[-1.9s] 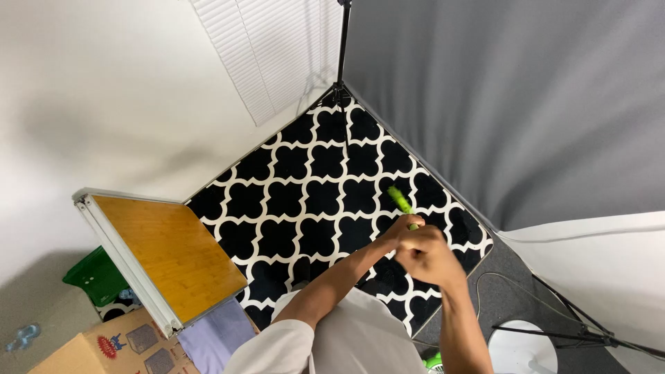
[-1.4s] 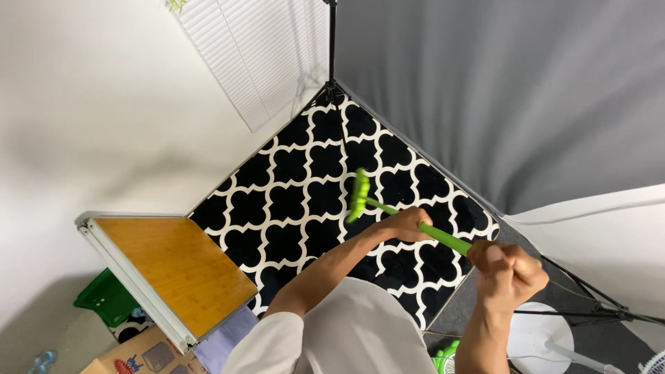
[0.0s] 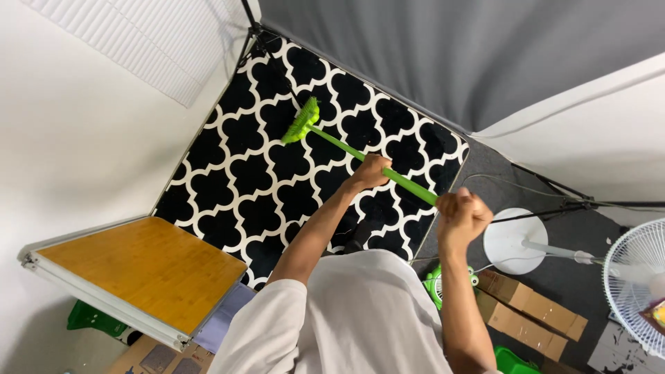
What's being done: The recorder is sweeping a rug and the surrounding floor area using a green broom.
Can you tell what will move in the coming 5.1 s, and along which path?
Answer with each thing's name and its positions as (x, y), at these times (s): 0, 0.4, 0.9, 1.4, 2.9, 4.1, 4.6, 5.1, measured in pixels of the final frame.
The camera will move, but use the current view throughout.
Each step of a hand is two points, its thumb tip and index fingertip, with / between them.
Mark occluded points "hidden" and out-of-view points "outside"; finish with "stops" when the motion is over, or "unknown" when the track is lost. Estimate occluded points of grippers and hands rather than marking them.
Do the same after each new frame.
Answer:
green broom: (355, 154) (444, 182) (436, 156) (419, 138) (532, 181) (561, 201) (536, 211) (499, 191)
left hand: (388, 172)/(380, 176) (474, 204)/(465, 206) (468, 181)/(457, 184) (441, 163)/(430, 170) (543, 205)/(527, 203) (576, 231)/(562, 231) (551, 236)/(534, 236) (521, 208)/(505, 208)
right hand: (473, 195)/(461, 220) (568, 200)/(553, 239) (634, 218)/(601, 243) (515, 174)/(496, 200) (609, 207)/(601, 220) outside (629, 254)/(623, 264) (651, 237)/(648, 269)

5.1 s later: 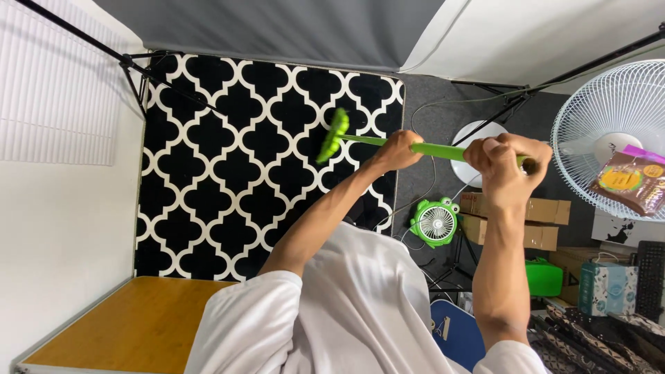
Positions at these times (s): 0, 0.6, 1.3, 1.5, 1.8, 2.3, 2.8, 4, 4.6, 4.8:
green broom: (380, 142) (374, 144) (320, 181) (357, 175) (309, 195) (349, 220) (289, 252) (263, 278) (327, 272) (255, 290)
left hand: (424, 145)/(410, 151) (416, 158)/(403, 160) (370, 178)/(355, 186) (373, 183)/(370, 183) (373, 179)/(363, 186) (396, 195)/(389, 206) (342, 209)/(333, 222) (307, 232)/(302, 248) (393, 237)/(382, 247) (316, 240)/(309, 257)
right hand: (491, 142)/(500, 174) (409, 170)/(409, 178) (348, 206)/(347, 213) (311, 222)/(309, 222) (398, 196)/(406, 196) (403, 240)/(398, 249) (397, 249)/(407, 255) (339, 272)/(360, 275) (379, 345)/(386, 346) (355, 331)/(365, 323)

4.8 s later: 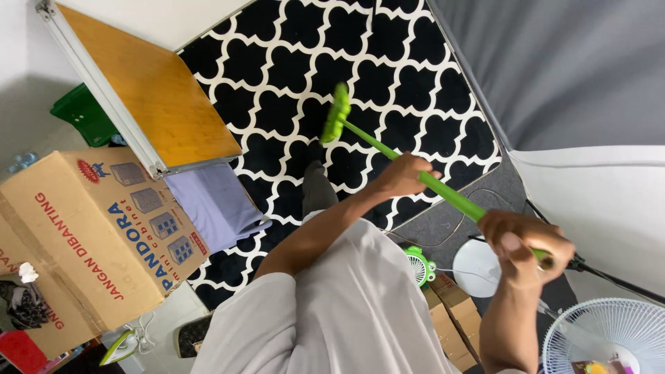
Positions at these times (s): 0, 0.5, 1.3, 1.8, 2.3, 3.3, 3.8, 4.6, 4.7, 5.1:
green broom: (391, 154) (267, 93) (272, 1) (358, 21) outside (377, 59) (409, 74) outside outside outside
left hand: (441, 176)/(418, 181) (309, 119)/(306, 119) (316, 50)/(305, 45) (400, 70)/(380, 73) (354, 37)/(338, 36) (393, 98)/(380, 99) (431, 126)/(410, 123) (366, 31)/(362, 24) (366, 33)/(359, 26) (370, 32)/(359, 32)
right hand: (516, 238)/(521, 243) (340, 121)/(335, 139) (348, 34)/(344, 62) (447, 20)/(437, 38) (384, 21)/(371, 43) (434, 93)/(424, 108) (474, 124)/(476, 147) (345, 11)/(347, 21) (352, 7)/(351, 17) (365, 9)/(363, 22)

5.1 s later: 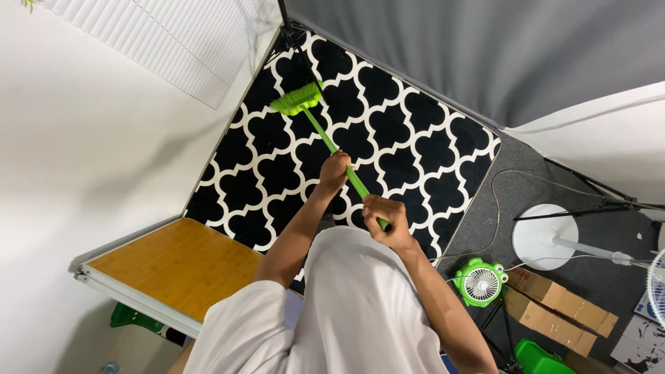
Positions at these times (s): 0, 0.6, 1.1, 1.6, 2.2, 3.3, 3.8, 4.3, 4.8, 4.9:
green broom: (329, 143) (393, 218) (359, 239) (427, 257) (343, 227) (344, 247) (429, 262) (373, 278) (452, 255) (432, 276)
left hand: (356, 165)/(347, 170) (435, 217)/(420, 224) (391, 227)/(379, 236) (460, 241)/(450, 247) (371, 216)/(369, 221) (372, 230)/(372, 231) (464, 238)/(452, 246) (397, 244)/(395, 250) (479, 259)/(468, 257) (436, 255)/(426, 257)
right hand: (368, 210)/(372, 220) (498, 278)/(496, 287) (479, 282)/(471, 296) (554, 281)/(554, 306) (437, 244)/(442, 266) (432, 250)/(444, 271) (594, 287)/(590, 310) (493, 259)/(492, 283) (520, 309)/(482, 278) (484, 273)/(467, 251)

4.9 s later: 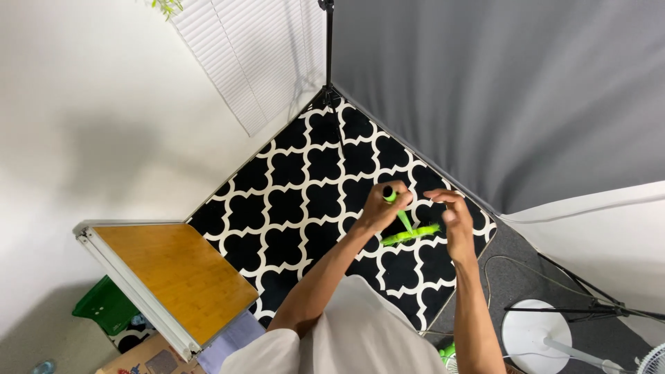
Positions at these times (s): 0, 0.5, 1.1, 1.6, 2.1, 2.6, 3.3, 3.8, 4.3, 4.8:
green broom: (403, 218) (331, 215) (376, 219) (383, 216) (394, 213) (373, 215) (365, 210) (399, 219) (387, 199) (418, 197)
left hand: (409, 194)/(401, 206) (317, 205)/(319, 214) (329, 224)/(351, 232) (370, 218)/(371, 227) (382, 208)/(380, 223) (366, 179)/(357, 204) (445, 229)/(419, 234) (420, 182)/(408, 202) (477, 215)/(451, 225) (434, 185)/(425, 202)
right hand: (445, 211)/(435, 199) (311, 216)/(306, 216) (367, 222)/(371, 220) (355, 220)/(360, 220) (378, 223)/(380, 218) (347, 213)/(350, 214) (399, 203)/(382, 214) (380, 200)/(381, 198) (373, 200)/(377, 193) (398, 207)/(398, 205)

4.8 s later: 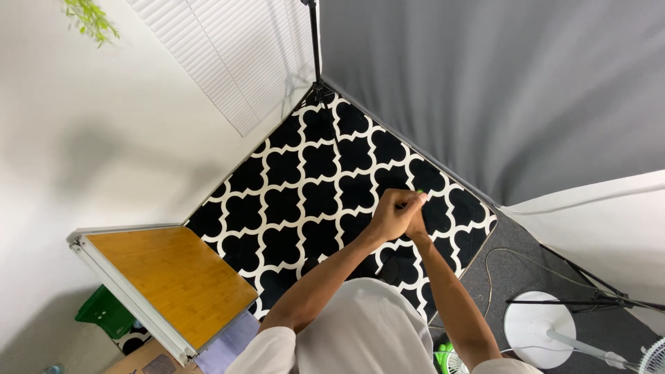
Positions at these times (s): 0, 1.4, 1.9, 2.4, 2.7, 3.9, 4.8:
green broom: (412, 203) (341, 177) (388, 188) (317, 193) (347, 199) (357, 223) (370, 216)
left hand: (422, 195)/(414, 212) (353, 176)/(344, 197) (370, 185)/(361, 206) (361, 185)/(344, 203) (363, 200)/(340, 212) (380, 237)/(358, 235) (395, 218)/(381, 227)
right hand: (394, 211)/(395, 208) (356, 195)/(362, 197) (369, 193)/(378, 190) (332, 196)/(336, 199) (350, 199)/(350, 200) (349, 216)/(342, 208) (387, 218)/(377, 222)

